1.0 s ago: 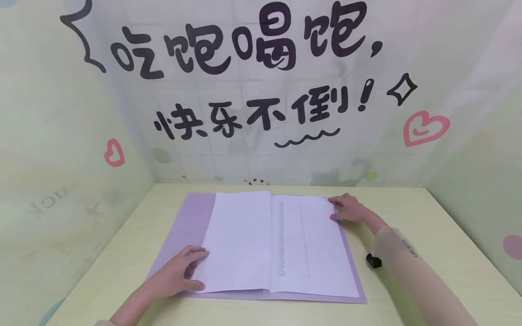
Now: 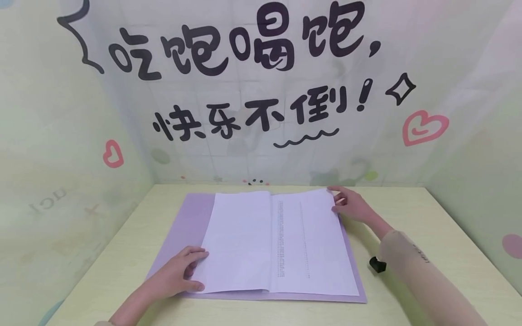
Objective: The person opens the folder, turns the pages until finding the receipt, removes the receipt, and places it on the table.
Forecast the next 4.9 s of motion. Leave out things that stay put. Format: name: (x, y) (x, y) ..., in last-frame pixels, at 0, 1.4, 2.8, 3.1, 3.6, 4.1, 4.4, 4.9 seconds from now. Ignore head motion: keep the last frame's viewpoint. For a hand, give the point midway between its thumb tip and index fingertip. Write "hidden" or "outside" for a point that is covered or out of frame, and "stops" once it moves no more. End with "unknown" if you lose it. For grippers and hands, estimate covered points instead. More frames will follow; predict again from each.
white printed page: (309, 240) (295, 226) (239, 236) (231, 238) (234, 243) stops
right hand: (323, 199) (290, 163) (219, 181) (215, 193) (216, 210) (216, 213) (217, 218) (219, 221)

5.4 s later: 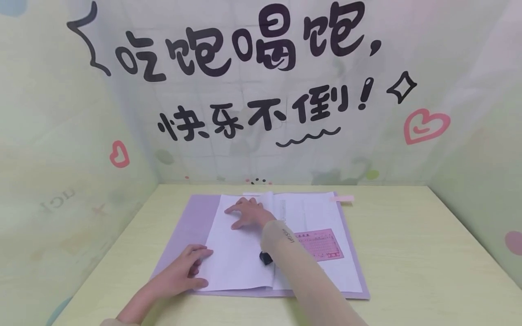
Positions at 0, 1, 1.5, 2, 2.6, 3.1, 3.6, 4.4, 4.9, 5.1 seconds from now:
right hand: (222, 220) (222, 219) (222, 219) (227, 211) (261, 203) (299, 212) (322, 232) (323, 243) (324, 238) (326, 237)

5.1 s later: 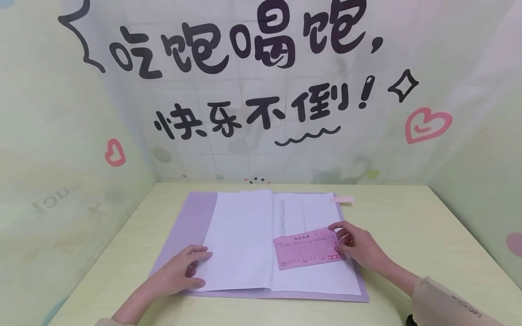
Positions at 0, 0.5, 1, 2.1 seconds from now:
pink receipt: (308, 248) (324, 242) (353, 236) (387, 236)
right hand: (325, 238) (342, 234) (370, 229) (402, 234)

